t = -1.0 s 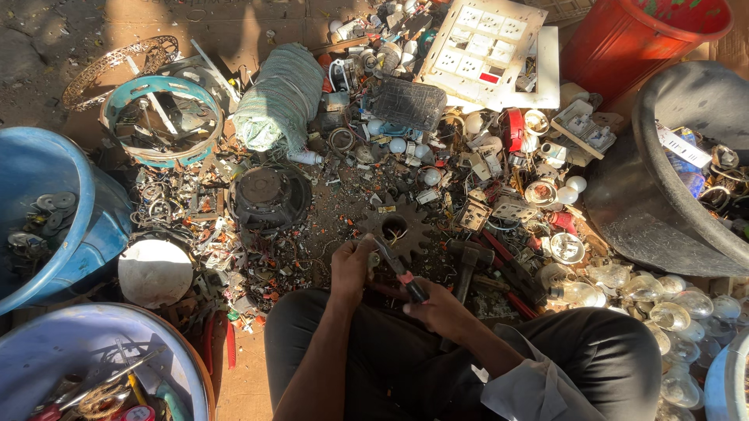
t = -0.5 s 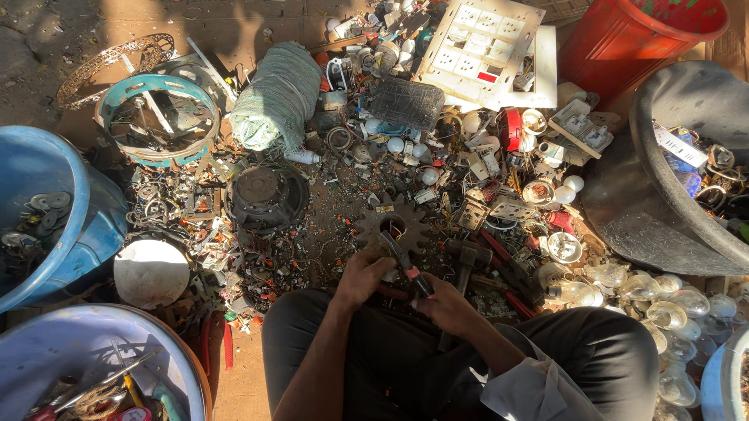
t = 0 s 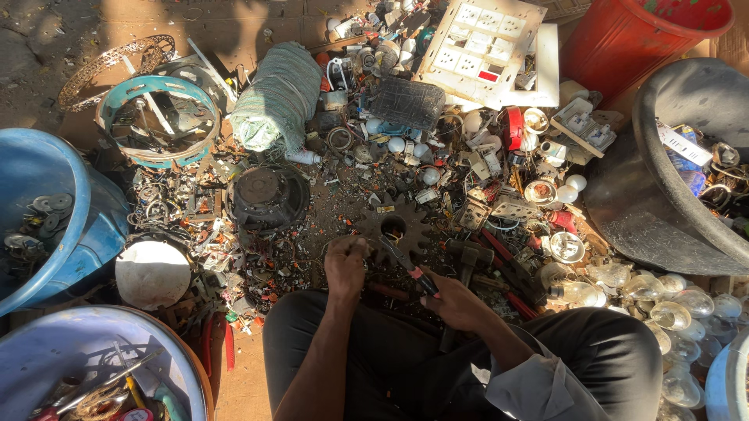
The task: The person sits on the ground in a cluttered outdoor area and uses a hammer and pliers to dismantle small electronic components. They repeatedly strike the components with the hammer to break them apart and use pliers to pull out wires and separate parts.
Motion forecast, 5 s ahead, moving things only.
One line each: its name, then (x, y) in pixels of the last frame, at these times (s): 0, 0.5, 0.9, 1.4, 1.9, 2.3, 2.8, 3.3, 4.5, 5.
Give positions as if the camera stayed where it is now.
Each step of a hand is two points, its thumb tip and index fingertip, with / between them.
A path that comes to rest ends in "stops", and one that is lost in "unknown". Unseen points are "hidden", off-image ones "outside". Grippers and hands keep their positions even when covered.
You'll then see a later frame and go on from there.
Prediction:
red-and-black-handled pliers: (412, 269) (416, 285) (421, 297) (419, 269) (393, 291) (401, 286) (395, 284) (399, 304) (401, 276) (397, 285)
small round socket component with wires: (358, 249) (373, 273) (378, 290) (352, 248) (364, 240) (383, 243) (382, 247) (360, 256) (372, 251) (366, 256)
left hand: (361, 241)/(363, 243) (373, 254)/(379, 250) (392, 270)/(401, 271) (339, 236)/(348, 232) (357, 236)/(366, 231) (373, 241)/(384, 242) (370, 240)/(384, 239) (356, 237)/(367, 237) (373, 248)/(378, 246) (368, 245)/(374, 246)
right hand: (423, 299)/(420, 269) (438, 314)/(425, 277) (444, 321)/(439, 312) (424, 296)/(431, 297) (409, 318)/(402, 314) (416, 308)/(405, 299) (407, 308)/(400, 302) (424, 328)/(407, 319) (427, 288)/(420, 280) (411, 302)/(416, 292)

